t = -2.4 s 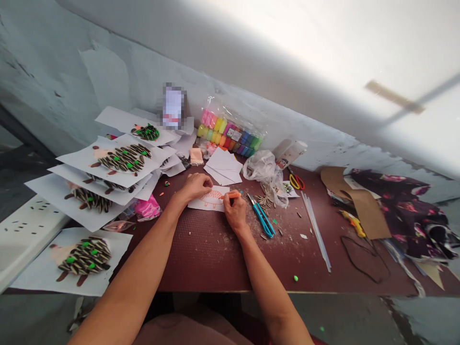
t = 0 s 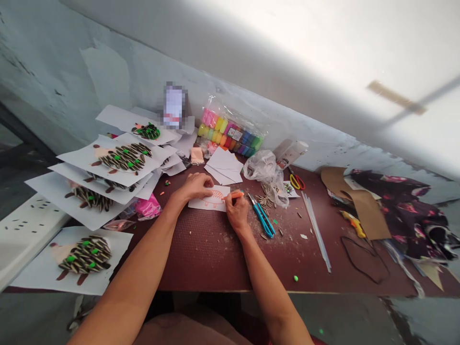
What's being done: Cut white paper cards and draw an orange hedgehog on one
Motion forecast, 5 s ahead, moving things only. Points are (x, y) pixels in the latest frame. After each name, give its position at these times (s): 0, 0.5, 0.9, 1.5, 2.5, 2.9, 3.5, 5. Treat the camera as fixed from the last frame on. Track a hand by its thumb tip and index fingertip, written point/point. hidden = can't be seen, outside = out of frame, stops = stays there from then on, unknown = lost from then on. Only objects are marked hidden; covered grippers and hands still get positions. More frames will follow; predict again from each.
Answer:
white paper card with orange drawing: (210, 198) (210, 198) (210, 197) (218, 192) stops
left hand: (210, 192)/(211, 187) (206, 189)/(211, 183) (204, 185)/(205, 185) (208, 183)/(212, 180) stops
right hand: (228, 194)/(228, 200) (232, 192)/(230, 198) (231, 193)/(229, 198) (234, 191)/(229, 196) (233, 190)/(230, 193) (227, 186)/(223, 191) (223, 189)/(220, 193) (222, 190)/(219, 194)

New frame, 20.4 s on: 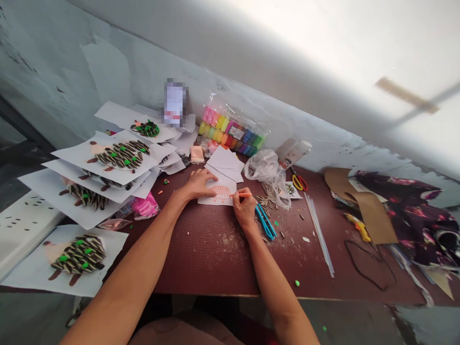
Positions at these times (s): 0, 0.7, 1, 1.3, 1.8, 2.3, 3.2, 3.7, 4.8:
orange marker pen: (239, 196) (239, 196) (239, 196) (245, 196) (243, 193) (237, 192) (228, 193) (228, 193) (236, 193)
left hand: (214, 193)/(217, 181) (214, 193)/(217, 181) (214, 193)/(217, 181) (211, 187)/(216, 181) (207, 179)/(215, 177) (210, 182)/(217, 179) (212, 191)/(215, 187) stops
right hand: (236, 191)/(235, 198) (236, 192)/(236, 198) (236, 192)/(236, 199) (241, 191)/(241, 197) (239, 189)/(234, 194) (231, 190)/(227, 194) (224, 190)/(221, 195) (224, 190)/(221, 194) (230, 189)/(227, 194)

